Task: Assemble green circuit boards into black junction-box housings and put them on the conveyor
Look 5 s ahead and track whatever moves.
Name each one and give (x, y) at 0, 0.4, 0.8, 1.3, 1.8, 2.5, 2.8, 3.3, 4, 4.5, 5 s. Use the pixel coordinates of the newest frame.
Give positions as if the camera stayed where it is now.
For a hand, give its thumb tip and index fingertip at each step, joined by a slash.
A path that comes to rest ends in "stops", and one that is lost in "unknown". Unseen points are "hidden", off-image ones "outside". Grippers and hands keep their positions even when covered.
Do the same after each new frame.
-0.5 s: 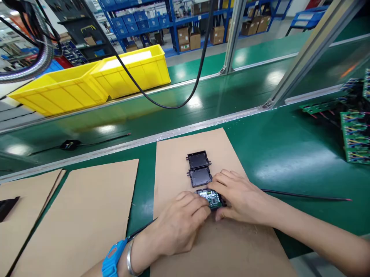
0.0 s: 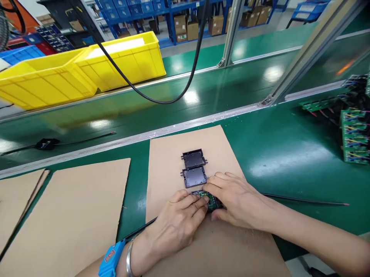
black junction-box housing: (208, 201) (205, 201) (203, 200) (202, 201) (207, 197) (207, 198) (213, 206) (186, 126) (226, 77) stops
green circuit board with cables: (208, 200) (206, 201) (205, 200) (201, 198) (206, 194) (206, 195) (213, 206) (186, 127) (226, 77) stops
black junction-box housing: (194, 177) (194, 177) (194, 177) (194, 177) (194, 177) (194, 177) (194, 177) (194, 177) (194, 178) (193, 178) (192, 186)
black junction-box housing: (193, 158) (193, 158) (193, 158) (193, 158) (193, 158) (193, 158) (193, 158) (193, 158) (192, 163) (191, 166) (189, 168)
left hand: (201, 215)/(209, 208) (197, 217)/(208, 208) (198, 218)/(208, 207) (201, 218)/(214, 203) (193, 216)/(211, 196) (203, 217)/(219, 193) (196, 214)/(194, 182) (165, 144)/(162, 127) unknown
right hand: (216, 216)/(208, 196) (230, 192)/(227, 200) (231, 191)/(226, 197) (222, 195)/(232, 203) (226, 198)/(225, 199) (227, 195)/(223, 202) (228, 197)/(223, 195) (241, 118)/(235, 118) (364, 105)/(367, 97) outside unknown

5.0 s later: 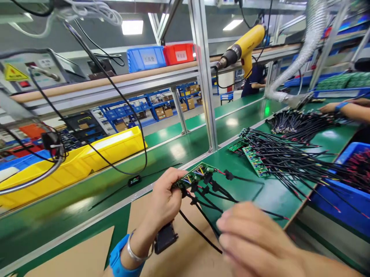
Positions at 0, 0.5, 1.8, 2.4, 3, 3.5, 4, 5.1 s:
green circuit board with cables: (203, 171) (203, 191) (168, 251) (182, 246) outside (166, 242) (153, 233) (160, 237)
green circuit board with cables: (196, 176) (194, 186) (172, 254) (189, 263) (191, 275) (186, 255) stops
green circuit board with cables: (188, 181) (185, 184) (171, 258) outside outside (193, 275) stops
green circuit board with cables: (182, 185) (175, 182) (171, 263) outside outside outside stops
left hand: (175, 191)/(192, 179) (172, 182)/(172, 174) outside/(157, 259) outside outside (151, 259)/(157, 239) (156, 237)/(160, 235) (157, 250)/(158, 240)
right hand: (225, 241)/(214, 234) (194, 200)/(186, 188) (214, 206)/(202, 188) (187, 259)/(183, 242) (199, 262)/(197, 269) (171, 237)/(177, 245) (166, 236)/(157, 235) (170, 231)/(164, 233)

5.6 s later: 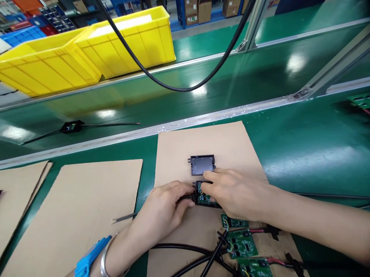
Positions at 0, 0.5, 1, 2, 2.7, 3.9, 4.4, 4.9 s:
black junction-box housing: (205, 195) (206, 195) (206, 195) (215, 194) (216, 198) (211, 198) (213, 198) (208, 194)
green circuit board with cables: (204, 194) (205, 195) (206, 196) (215, 194) (216, 197) (212, 197) (213, 196) (208, 191)
left hand: (189, 200)/(197, 194) (186, 195)/(194, 191) (184, 201)/(190, 195) (208, 218)/(218, 209) (208, 212)/(210, 213) (202, 218)/(209, 212) (199, 219)/(212, 214) (202, 220)/(221, 202)
right hand: (216, 193)/(210, 196) (216, 190)/(208, 194) (213, 188)/(210, 194) (219, 209)/(218, 190) (222, 201)/(210, 197) (228, 193)/(238, 206) (231, 196)/(238, 207) (235, 191)/(229, 193)

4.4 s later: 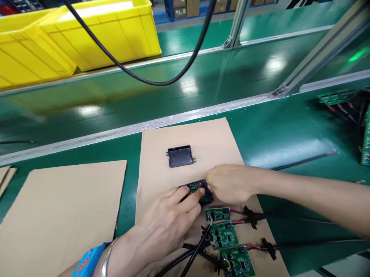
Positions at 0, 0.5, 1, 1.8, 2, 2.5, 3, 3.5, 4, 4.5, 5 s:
black junction-box housing: (198, 194) (193, 197) (192, 193) (192, 193) (191, 193) (193, 193) (197, 201) (198, 206) (114, 103) stops
black junction-box housing: (180, 156) (180, 156) (180, 156) (180, 156) (180, 156) (180, 156) (180, 156) (180, 156) (180, 156) (199, 203) (193, 214)
green circuit board with cables: (218, 214) (218, 214) (218, 214) (218, 214) (218, 214) (218, 214) (218, 214) (218, 214) (218, 214) (218, 218) (187, 190)
left hand: (184, 215)/(197, 209) (186, 216)/(204, 197) (190, 214)/(202, 194) (189, 214)/(200, 195) (194, 217)/(204, 202) (192, 213)/(205, 188) (184, 215)/(203, 190) (188, 212)/(187, 184) (160, 115)/(160, 98) (212, 228)/(204, 183) (190, 202)/(189, 204)
right hand: (214, 190)/(220, 200) (218, 186)/(212, 188) (218, 186)/(211, 192) (218, 187)/(210, 187) (220, 190)/(210, 189) (216, 190)/(214, 193) (218, 186)/(213, 187) (220, 185)/(216, 185) (215, 103)/(209, 98) (233, 213)/(241, 224) (202, 200)/(192, 199)

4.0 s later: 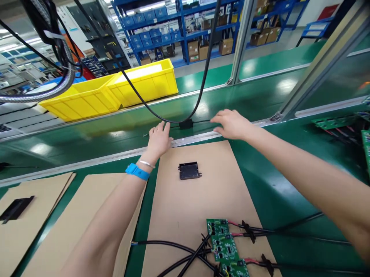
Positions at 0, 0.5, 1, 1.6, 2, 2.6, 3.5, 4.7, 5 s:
black junction-box housing: (189, 171) (199, 201) (196, 209) (196, 203) (195, 203) (196, 201) (197, 203) (203, 200) (202, 200)
green circuit board with cables: (218, 227) (219, 225) (193, 197) (196, 201) (195, 201) (195, 201) (198, 203) (204, 200) (204, 199)
left hand: (175, 138)/(175, 126) (211, 228)/(205, 190) (194, 205)/(194, 208) (191, 215)/(189, 195) (190, 216)/(190, 193) (176, 208)/(182, 209) (182, 202)/(184, 205) (197, 213)/(199, 212) (196, 213)/(199, 212)
right hand: (216, 129)/(211, 125) (230, 220)/(236, 229) (204, 204)/(196, 203) (204, 196)/(198, 200) (202, 199)/(200, 200) (200, 198)/(200, 201) (188, 205)/(194, 191) (221, 193)/(218, 199) (216, 193)/(221, 204)

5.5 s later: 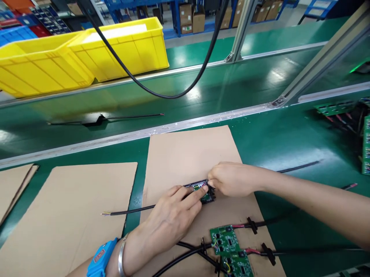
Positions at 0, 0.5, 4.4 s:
black junction-box housing: (200, 192) (202, 191) (115, 107)
green circuit board with cables: (201, 191) (202, 189) (115, 107)
left hand: (193, 208)/(199, 207) (191, 207)/(199, 206) (145, 187)/(150, 181)
right hand: (215, 184)/(218, 191) (222, 187)/(218, 192) (239, 244)/(235, 244)

